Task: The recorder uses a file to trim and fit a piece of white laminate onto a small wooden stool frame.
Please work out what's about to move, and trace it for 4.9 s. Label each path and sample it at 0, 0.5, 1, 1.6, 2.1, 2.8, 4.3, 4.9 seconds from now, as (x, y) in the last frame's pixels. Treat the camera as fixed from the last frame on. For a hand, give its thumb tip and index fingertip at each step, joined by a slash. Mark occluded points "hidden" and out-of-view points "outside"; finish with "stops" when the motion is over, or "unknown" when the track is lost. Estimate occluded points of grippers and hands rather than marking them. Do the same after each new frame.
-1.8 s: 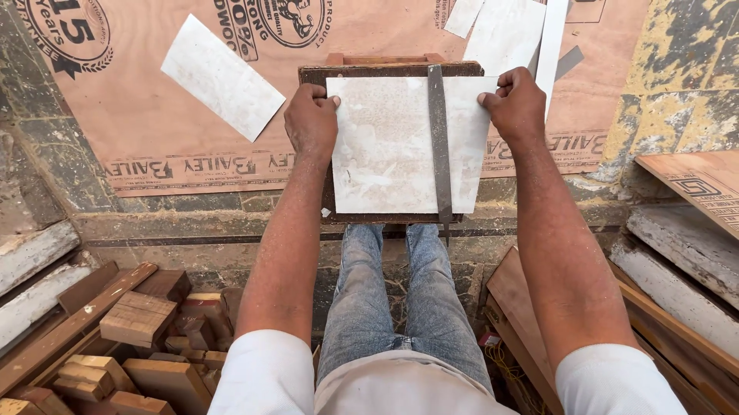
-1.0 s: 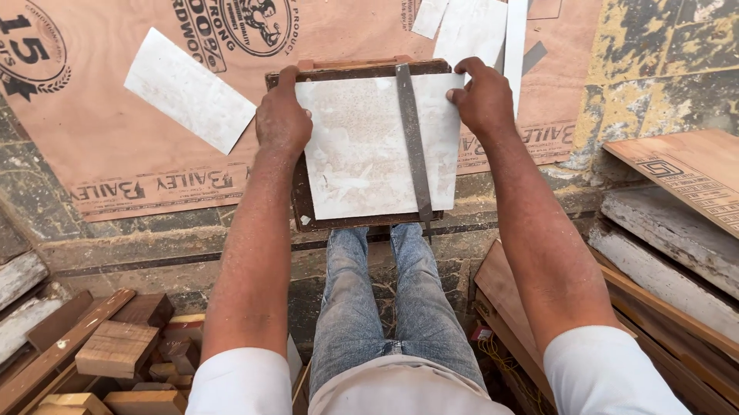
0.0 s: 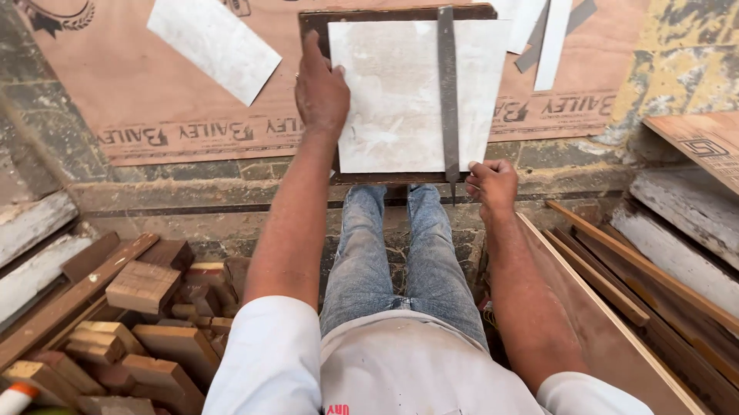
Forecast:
white laminated plywood panel: (412, 97) (397, 90) (392, 91) (381, 100) (378, 109) (386, 115) (378, 140) (381, 134)
long flat metal file: (449, 98) (449, 98) (449, 98) (449, 98) (449, 98) (449, 98) (449, 98) (480, 142)
left hand: (338, 76)/(311, 38) (336, 161)/(328, 162) (326, 153)/(316, 147) (313, 170)/(305, 162) (323, 177)/(311, 163) (323, 71)/(303, 47) (314, 124)/(292, 94) (385, 134)/(416, 85)
right hand: (471, 165)/(479, 165) (464, 156)/(475, 157) (449, 152)/(461, 147) (439, 144)/(453, 144) (443, 151)/(455, 147) (446, 152)/(474, 111) (429, 147)/(453, 121) (459, 197)/(474, 170)

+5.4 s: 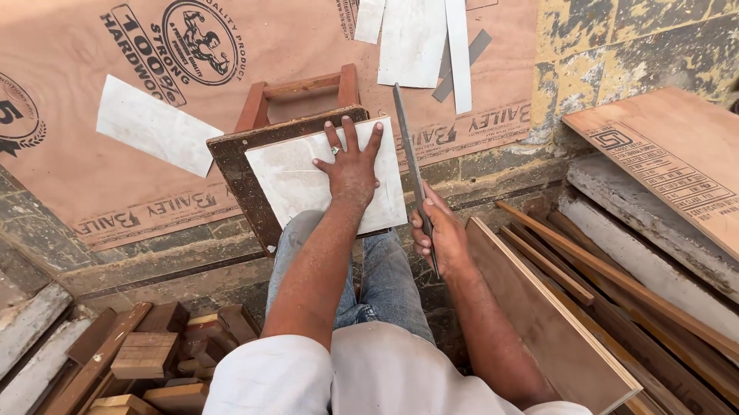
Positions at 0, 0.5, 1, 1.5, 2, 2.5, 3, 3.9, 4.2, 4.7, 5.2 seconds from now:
white laminated plywood panel: (330, 181) (330, 178) (328, 181) (330, 179) (329, 176) (328, 186) (328, 183) (334, 192) (330, 191) (317, 195) (321, 197)
long flat metal file: (416, 175) (397, 137) (400, 159) (403, 169) (391, 119) (392, 137) (394, 125) (401, 168) (413, 175) (391, 215) (396, 212)
left hand: (376, 186)/(380, 126) (375, 182)/(384, 123) (378, 184)/(384, 122) (378, 183)/(383, 122) (365, 167)/(386, 126) (363, 171)/(384, 131) (363, 175)/(383, 131) (373, 202)/(370, 141) (366, 202)/(361, 144) (370, 234)/(352, 176) (369, 236)/(352, 176)
right hand: (429, 202)/(423, 182) (408, 167)/(409, 147) (411, 193)/(414, 174) (411, 192)/(411, 176) (403, 128)/(399, 139) (406, 140)/(404, 147) (403, 130)/(398, 126) (397, 212)/(395, 189) (405, 209)/(402, 188) (385, 242)/(384, 221) (388, 249)/(387, 230)

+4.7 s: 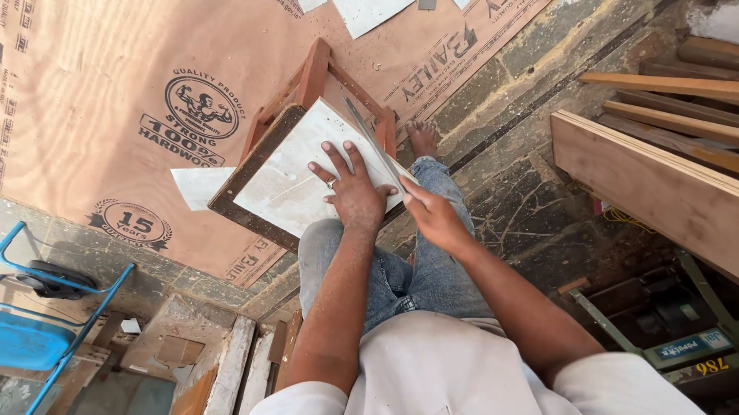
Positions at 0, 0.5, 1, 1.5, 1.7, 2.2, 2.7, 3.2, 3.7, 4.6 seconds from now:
white laminated plywood panel: (320, 174) (324, 174) (324, 173) (319, 175) (322, 173) (319, 173) (339, 174) (338, 169) (362, 140) (365, 121)
long flat metal file: (386, 164) (395, 157) (398, 152) (425, 195) (399, 160) (402, 169) (434, 141) (429, 137) outside outside
left hand: (394, 191)/(346, 140) (395, 194)/(346, 140) (396, 193)/(342, 140) (393, 191)/(336, 138) (391, 191)/(335, 137) (390, 192)/(331, 139) (354, 159)/(342, 110) (337, 141)/(338, 101) (314, 132)/(275, 116) (316, 124)/(303, 83)
right hand: (403, 194)/(400, 172) (416, 200)/(414, 180) (423, 199)/(420, 177) (445, 223)/(439, 198) (432, 207)/(425, 186) (432, 210)/(425, 188) (413, 193)/(432, 175) (415, 179)/(430, 156) (392, 61)/(396, 18) (374, 43)/outside

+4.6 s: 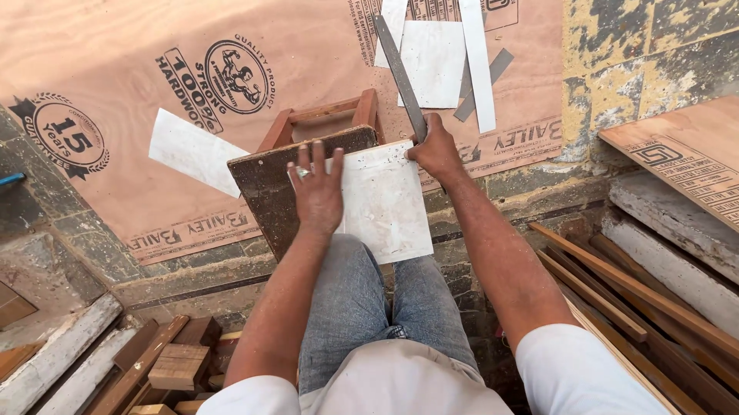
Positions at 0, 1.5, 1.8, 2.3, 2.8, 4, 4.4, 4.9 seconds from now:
white laminated plywood panel: (372, 206) (358, 189) (357, 182) (356, 187) (359, 190) (357, 200) stops
long flat metal file: (410, 99) (422, 174) (427, 205) (438, 234) (446, 191) (426, 186) (408, 168) (405, 171)
left hand: (330, 188)/(338, 153) (399, 195)/(403, 134) (398, 193)/(403, 132) (393, 187)/(402, 136) (391, 177)/(406, 139) (391, 203)/(394, 146) (390, 208)/(386, 150) (389, 211)/(382, 153)
right hand: (408, 156)/(422, 125) (428, 193)/(430, 178) (429, 213)/(431, 199) (438, 225)/(438, 212) (448, 184)/(447, 179) (432, 208)/(432, 189) (410, 199)/(411, 178) (410, 204)/(411, 183)

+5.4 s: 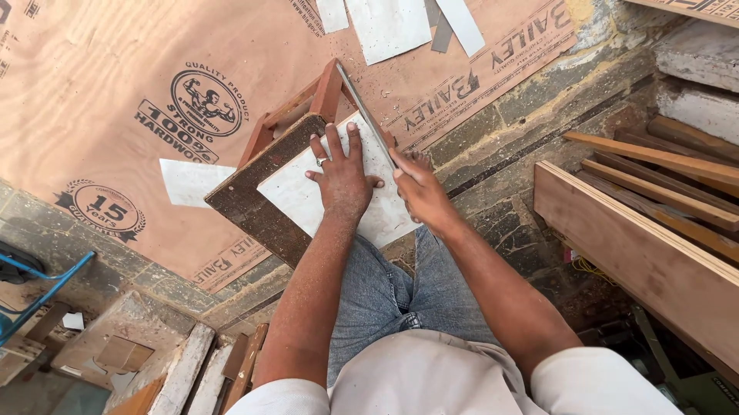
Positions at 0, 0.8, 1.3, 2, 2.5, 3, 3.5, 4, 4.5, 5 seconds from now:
white laminated plywood panel: (341, 187) (338, 189) (332, 206) (335, 203) (334, 196) (335, 201) (340, 207) (336, 200) (364, 217) (360, 204)
long flat metal file: (378, 136) (397, 148) (397, 192) (420, 239) (420, 222) (417, 196) (433, 215) (411, 199) (452, 223) (452, 199)
left hand: (383, 186)/(352, 124) (378, 187)/(345, 130) (397, 229)/(365, 175) (397, 229)/(360, 174) (395, 228)/(357, 170) (395, 230)/(355, 172) (394, 224)/(361, 179) (402, 240)/(359, 179) (369, 174)/(374, 151) (355, 177)/(367, 145)
right hand: (397, 175)/(393, 152) (415, 185)/(411, 160) (411, 230)/(410, 209) (436, 272)/(431, 248) (437, 258)/(433, 235) (426, 231)/(426, 209) (426, 251)/(449, 223) (426, 238)/(424, 218) (424, 244)/(437, 236) (424, 227)/(438, 215)

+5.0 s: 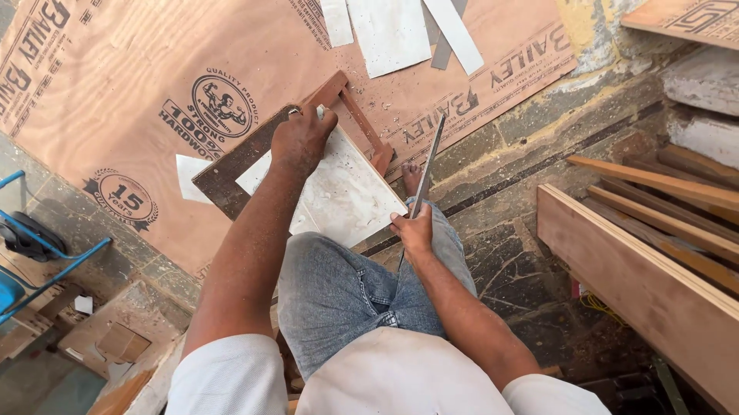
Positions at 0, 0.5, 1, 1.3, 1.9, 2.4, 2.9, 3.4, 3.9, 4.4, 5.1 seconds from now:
white laminated plywood panel: (324, 181) (333, 163) (324, 151) (324, 149) (305, 135) (304, 127) (302, 126) (302, 130) (309, 134) (301, 131) (305, 141)
long flat metal file: (423, 188) (374, 61) (349, 38) (351, 38) (371, 99) (359, 88) (382, 131) (388, 144) (354, 71) (344, 56) (361, 96)
left hand: (315, 148)/(326, 117) (294, 158)/(260, 139) (283, 153)/(249, 143) (286, 156)/(251, 135) (352, 130)/(331, 72) (354, 125)/(330, 62) (353, 121)/(329, 59) (354, 123)/(329, 63) (354, 122)/(333, 63) (350, 126)/(330, 65) (352, 138)/(327, 82)
right hand: (393, 215)/(410, 205) (376, 107)/(389, 80) (358, 89)/(369, 59) (358, 90)/(371, 62) (375, 105)/(385, 97) (360, 96)/(371, 88) (374, 123)/(385, 113) (378, 126)/(390, 121) (352, 54)/(355, 67) (340, 44)/(344, 62) (365, 113)/(373, 100)

